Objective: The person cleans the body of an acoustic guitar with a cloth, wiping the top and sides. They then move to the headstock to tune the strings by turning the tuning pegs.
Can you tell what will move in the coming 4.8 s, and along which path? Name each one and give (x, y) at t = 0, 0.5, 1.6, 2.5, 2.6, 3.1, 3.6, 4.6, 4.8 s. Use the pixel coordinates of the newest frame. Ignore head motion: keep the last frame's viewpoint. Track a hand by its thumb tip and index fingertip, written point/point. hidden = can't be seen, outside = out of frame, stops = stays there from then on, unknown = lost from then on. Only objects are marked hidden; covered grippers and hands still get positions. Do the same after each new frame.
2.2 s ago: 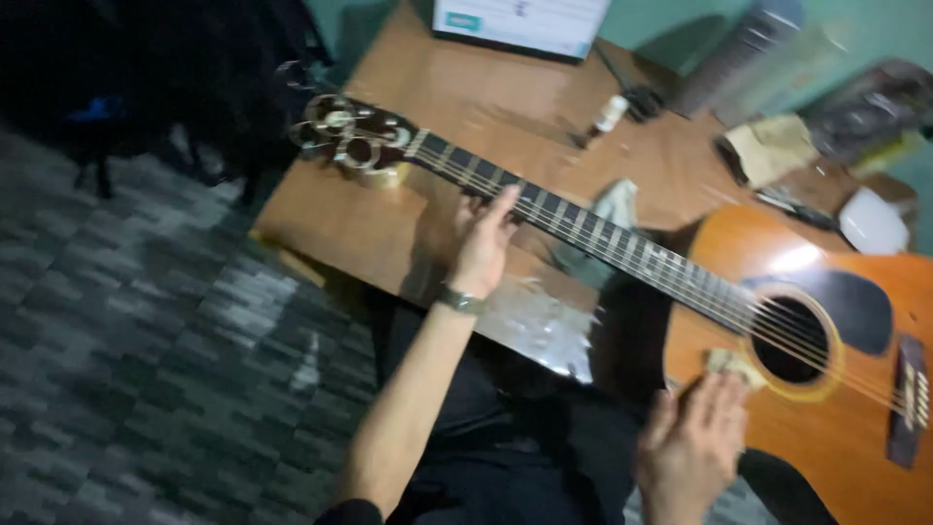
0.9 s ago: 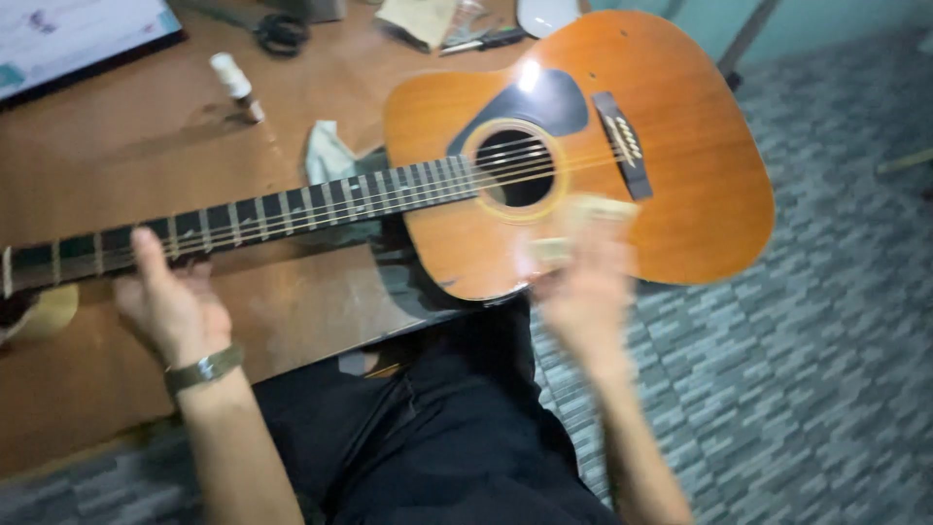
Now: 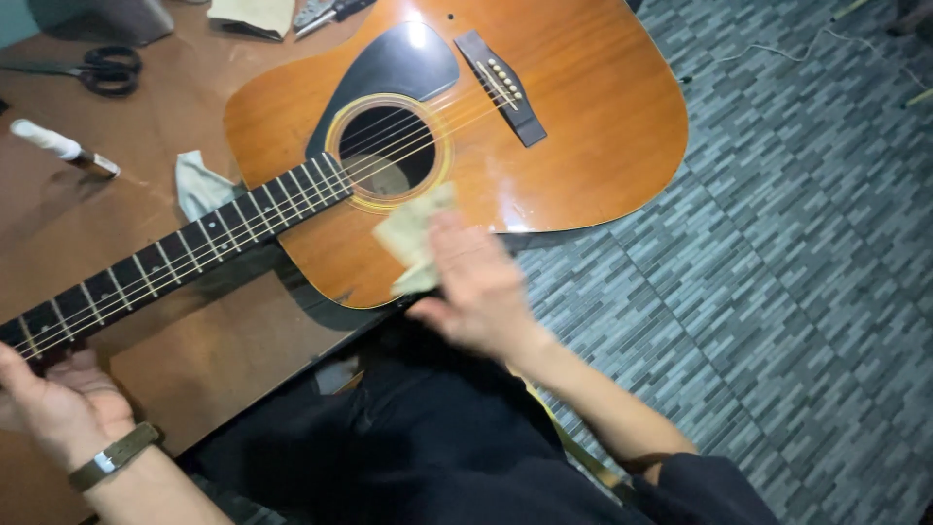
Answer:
beige wiping cloth: (417, 236) (572, 193) (610, 88) (587, 110) (596, 107) (561, 35) (626, 68) (492, 189) (371, 243)
left hand: outside/(5, 317) (362, 304)/(359, 278) (453, 274)/(416, 224) (448, 275)/(414, 224) (449, 277)/(415, 226) (451, 278)/(416, 224) (458, 281)/(416, 227) (215, 242)/(180, 225) (214, 246)/(179, 226)
right hand: (411, 309)/(429, 226) (515, 252)/(574, 184) (615, 58)/(620, 66) (593, 89)/(600, 40) (630, 59)/(630, 6) (538, 34)/outside (607, 66)/(629, 27) (456, 190)/(529, 154) (345, 271)/(375, 197)

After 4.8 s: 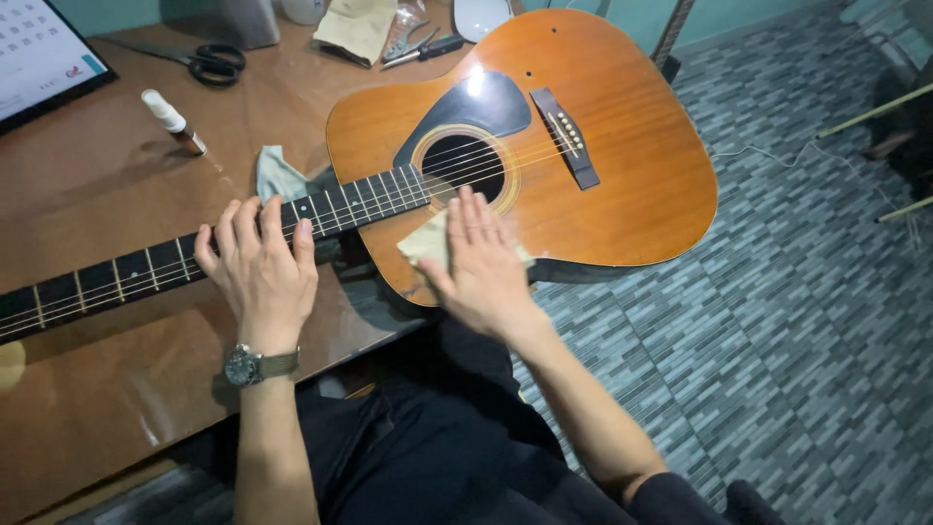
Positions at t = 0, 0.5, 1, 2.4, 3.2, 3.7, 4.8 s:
beige wiping cloth: (443, 244) (529, 174) (549, 193) (592, 224) (385, 233) (409, 227) (401, 239)
right hand: (413, 265)/(450, 205) (497, 213)/(532, 164) (509, 234)/(548, 180) (551, 267)/(603, 215) (341, 323)/(376, 232) (303, 275)/(399, 215) (409, 242)/(418, 225)

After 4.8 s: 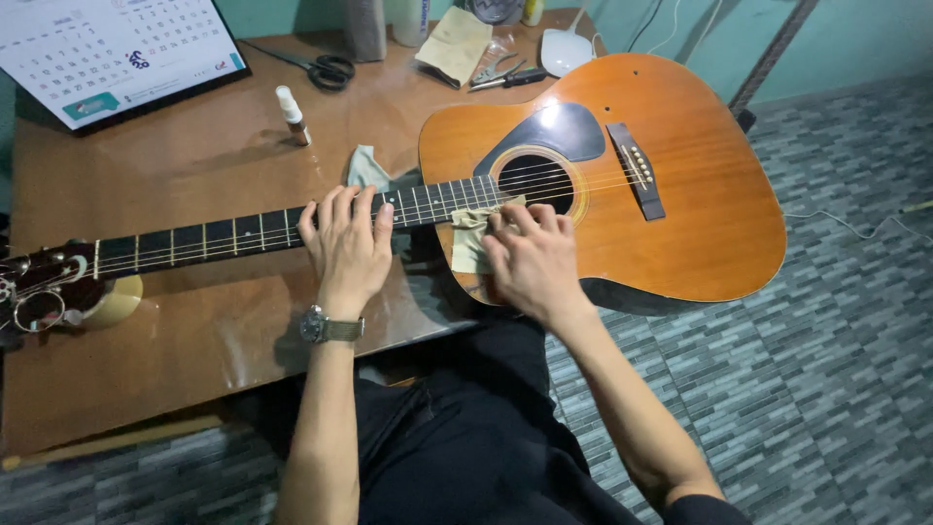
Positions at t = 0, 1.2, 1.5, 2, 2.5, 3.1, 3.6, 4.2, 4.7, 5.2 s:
beige wiping cloth: (478, 238) (561, 230) (614, 237) (490, 262) (538, 244) (650, 245) (688, 198) (635, 107) (657, 98) (618, 92)
right hand: (485, 242)/(494, 229) (549, 273)/(570, 236) (631, 244)/(648, 216) (489, 297)/(494, 253) (531, 271)/(546, 230) (638, 258)/(645, 252) (670, 224)/(678, 187) (637, 126)/(627, 101) (654, 110)/(650, 86) (608, 105)/(615, 79)

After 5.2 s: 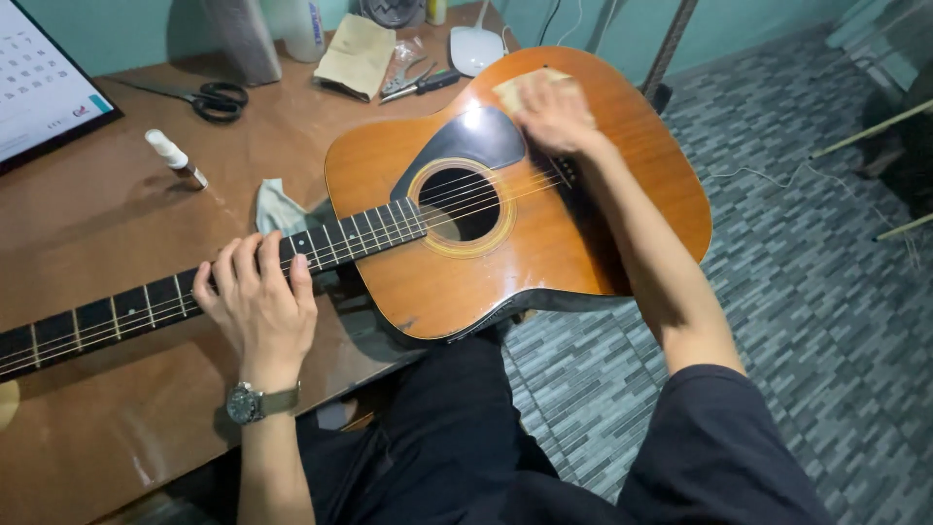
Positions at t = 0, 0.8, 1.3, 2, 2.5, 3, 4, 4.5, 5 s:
beige wiping cloth: (525, 92) (537, 75) (481, 82) (348, 167) (419, 137) (329, 182) (325, 226) (349, 221) (353, 189)
left hand: (299, 256)/(279, 237) (297, 264)/(274, 243) (297, 259)/(272, 239) (292, 262)/(265, 242) (294, 260)/(266, 238) (289, 262)/(262, 241) stops
right hand: (516, 107)/(520, 78) (515, 70)/(522, 82) (441, 102)/(467, 65) (344, 198)/(344, 165) (386, 170)/(427, 121) (314, 240)/(311, 189) (333, 232)/(295, 214) (358, 211)/(348, 218) (379, 204)/(372, 202)

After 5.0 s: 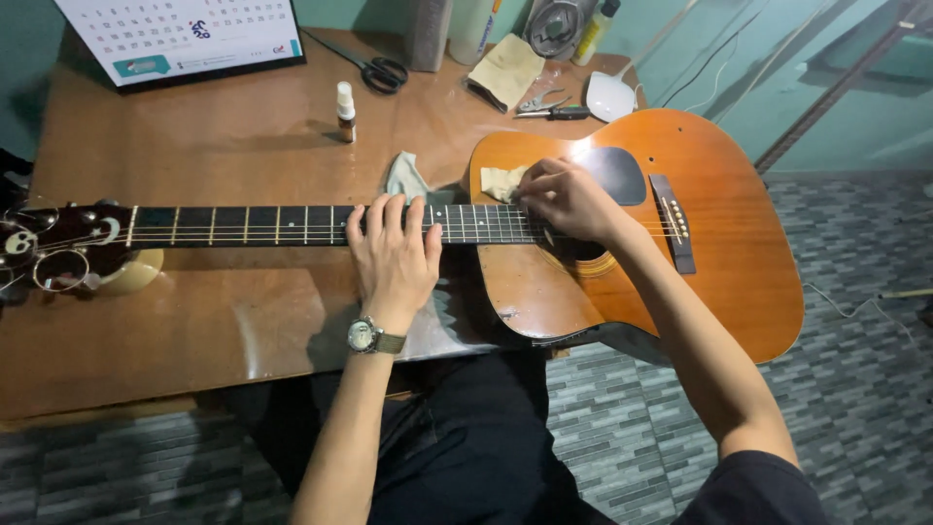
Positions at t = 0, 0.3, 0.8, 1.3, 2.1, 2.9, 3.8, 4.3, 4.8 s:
beige wiping cloth: (503, 182) (502, 184) (491, 183) (529, 196) (471, 196) (554, 174) (572, 157) (643, 164) (592, 140)
right hand: (521, 203)/(515, 198) (538, 199)/(515, 182) (510, 202)/(483, 167) (538, 205)/(524, 213) (471, 199)/(456, 203) (562, 179)/(555, 173) (583, 159)/(567, 162) (649, 165)/(647, 182) (589, 139)/(585, 133)

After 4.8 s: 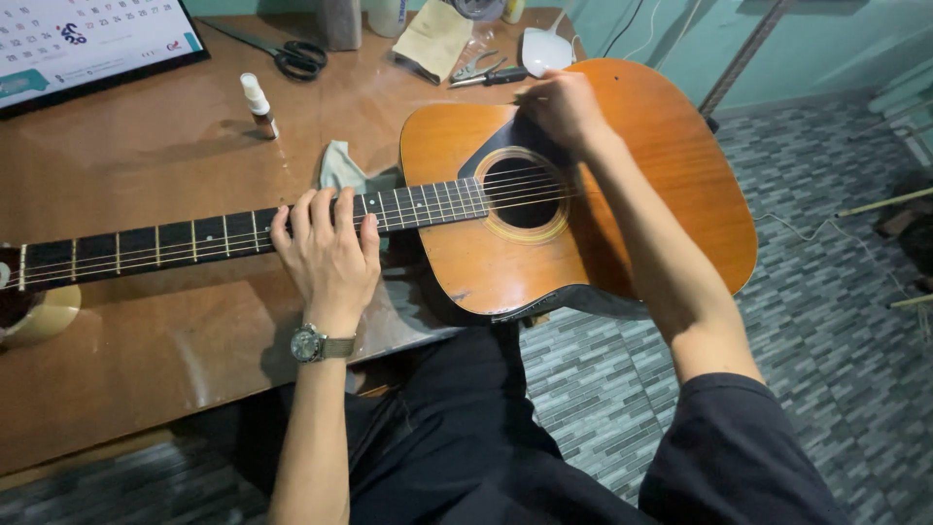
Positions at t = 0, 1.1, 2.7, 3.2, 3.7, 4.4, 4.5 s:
beige wiping cloth: (525, 99) (552, 93) hidden hidden hidden hidden hidden
metal tuning peg: hidden hidden hidden (25, 231) outside outside outside
left hand: (370, 213)/(351, 192) (371, 213)/(351, 191) outside (55, 248)/(16, 207) outside (140, 222)/(141, 225) (141, 224)/(144, 224)
right hand: (521, 99)/(516, 93) (560, 97)/(556, 94) unknown

